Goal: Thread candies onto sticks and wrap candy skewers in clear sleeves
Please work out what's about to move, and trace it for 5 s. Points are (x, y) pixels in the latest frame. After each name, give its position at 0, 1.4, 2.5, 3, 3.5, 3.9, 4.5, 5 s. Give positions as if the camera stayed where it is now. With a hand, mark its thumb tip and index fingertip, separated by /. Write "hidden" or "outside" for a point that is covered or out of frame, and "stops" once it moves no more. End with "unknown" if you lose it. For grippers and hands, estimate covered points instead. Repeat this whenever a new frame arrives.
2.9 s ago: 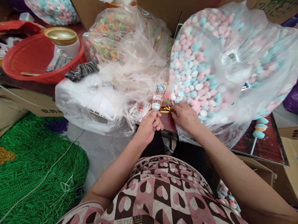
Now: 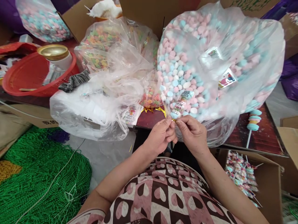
wrapped candy skewer: (180, 106) (162, 118) (239, 169) hidden hidden hidden hidden hidden
clear printed sleeve: hidden hidden hidden hidden hidden hidden (135, 112) (184, 126)
gold twist tie: (174, 121) (180, 122) (234, 154) hidden hidden hidden hidden hidden
left hand: (171, 112)/(173, 126) (160, 97)/(170, 117) (195, 140)/(202, 142) (179, 119)/(182, 115) (132, 109)/(134, 108) (133, 110)/(130, 108) (132, 109)/(133, 110) (176, 131)/(179, 123)
right hand: (178, 121)/(175, 123) (186, 118)/(180, 124) (244, 157)/(234, 157) (268, 171)/(261, 168) (203, 153)/(196, 148) (192, 155)/(186, 150) (193, 149)/(187, 145) (191, 127)/(188, 128)

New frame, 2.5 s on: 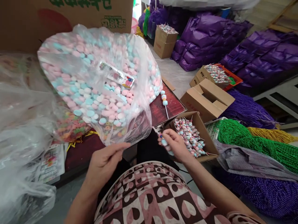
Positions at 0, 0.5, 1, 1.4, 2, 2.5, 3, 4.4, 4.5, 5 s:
clear printed sleeve: hidden hidden hidden hidden (49, 167) (107, 145) (116, 149) (117, 145) (117, 145) (126, 135)
left hand: (122, 150)/(129, 146) (98, 142)/(97, 137) (39, 167)/(47, 160) (54, 162)/(49, 161) (37, 168)/(45, 165) (102, 155)/(104, 144) (105, 151)/(104, 159) (101, 145)/(109, 151) (102, 144)/(108, 155) (113, 136)/(117, 141)
right hand: (163, 134)/(162, 136) (185, 128)/(183, 128) (138, 153)/(132, 152) (130, 162)/(126, 161) (130, 156)/(126, 155) (109, 144)/(113, 143) (114, 137)/(119, 139) (119, 134)/(132, 143) (121, 132)/(135, 141) (155, 116)/(157, 125)

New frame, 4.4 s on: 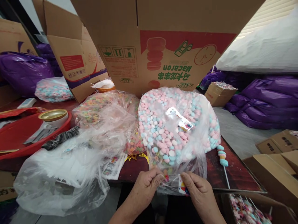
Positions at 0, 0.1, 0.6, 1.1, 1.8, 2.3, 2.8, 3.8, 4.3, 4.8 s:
pastel candy skewer: (222, 156) (222, 156) (222, 156) (227, 154) (203, 178) (206, 182) (203, 185) (189, 182) (180, 178) (175, 175)
clear printed sleeve: (175, 183) (174, 183) (179, 176) (170, 164) (172, 169) (174, 173) (177, 177) (178, 176) (166, 166) (170, 169)
left hand: (163, 173)/(162, 183) (163, 173)/(160, 186) (168, 169)/(168, 176) (161, 163)/(161, 171) (157, 164)/(162, 169) (159, 167)/(163, 172) (164, 170)/(166, 178) (164, 164)/(168, 153) (176, 170)/(176, 164) (179, 170)/(179, 172)
right hand: (181, 172)/(188, 190) (183, 172)/(192, 191) (220, 173)/(219, 186) (232, 172)/(233, 177) (232, 200)/(230, 204) (235, 203)/(234, 205) (230, 206)/(231, 205) (212, 200)/(212, 204) (199, 195)/(198, 197) (189, 196)/(184, 197)

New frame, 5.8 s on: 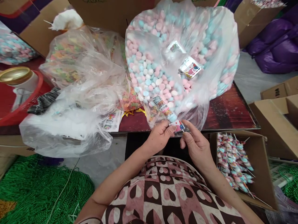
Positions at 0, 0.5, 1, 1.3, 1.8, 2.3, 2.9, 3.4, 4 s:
pastel candy skewer: (169, 114) (168, 115) (165, 111) (180, 122) (168, 115) (120, 107) (115, 108) (125, 106) (135, 106)
clear printed sleeve: (167, 113) (167, 113) (164, 110) (180, 122) (168, 115) (120, 107) (115, 108) (125, 106) (135, 106)
gold twist tie: hidden hidden hidden hidden hidden (138, 113) (141, 110) (140, 108) (133, 121)
left hand: (178, 125)/(174, 132) (172, 119)/(177, 120) (175, 122)/(178, 131) (181, 139)/(178, 149) (167, 129)/(168, 137) (123, 119)/(130, 125) (118, 119)/(125, 124) (130, 118)/(134, 123) (141, 121)/(140, 124)
right hand: (183, 132)/(179, 124) (180, 133)/(173, 126) (173, 137)/(173, 147) (188, 130)/(177, 117) (162, 124)/(163, 113) (142, 114)/(141, 112) (146, 110)/(145, 112) (145, 112)/(147, 113) (145, 125)/(147, 125)

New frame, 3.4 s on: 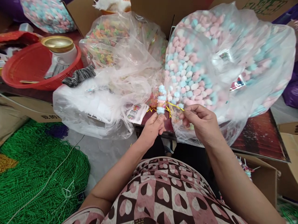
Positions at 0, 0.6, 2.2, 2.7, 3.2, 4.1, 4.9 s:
pastel candy skewer: (162, 100) (171, 103) (187, 109) (192, 114) (202, 117) (215, 129) (196, 114)
clear printed sleeve: (162, 100) (171, 103) (187, 109) (192, 114) (202, 117) (216, 128) (196, 114)
gold twist tie: (176, 106) (169, 117) (183, 123) (185, 127) hidden hidden (188, 127)
left hand: (165, 113)/(165, 120) (174, 120)/(171, 123) unknown
right hand: (182, 111)/(183, 114) (182, 125)/(183, 126) (185, 125)/(185, 128) (187, 126)/(187, 129) (190, 130)/(189, 129) (199, 135)/(189, 132) (192, 126)/(189, 131)

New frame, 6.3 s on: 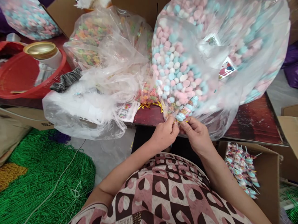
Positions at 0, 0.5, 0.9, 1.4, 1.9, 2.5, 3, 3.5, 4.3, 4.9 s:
pastel candy skewer: (186, 110) (186, 109) (180, 108) (180, 108) (179, 108) (182, 109) (184, 109) (182, 109) (169, 118) (178, 115)
clear printed sleeve: (186, 110) (186, 109) (180, 108) (180, 108) (179, 108) (182, 109) (184, 109) (182, 109) (169, 118) (178, 115)
gold twist tie: (178, 123) (182, 121) (179, 120) (176, 121) (175, 122) (177, 121) (177, 122) (178, 121) (165, 136) (188, 97)
left hand: (179, 125)/(178, 124) (177, 118)/(176, 127) (177, 117)/(174, 123) (177, 117)/(174, 122) (177, 118)/(175, 121) (178, 119)/(177, 122) (178, 121)/(177, 124) unknown
right hand: (181, 121)/(181, 126) (180, 121)/(178, 123) (183, 122)/(182, 118) (179, 123)/(176, 123) (177, 123)/(179, 118) (179, 123)/(178, 124) (179, 124)/(180, 125) (178, 122)/(178, 123) (172, 132)/(173, 137) (194, 103)/(189, 105)

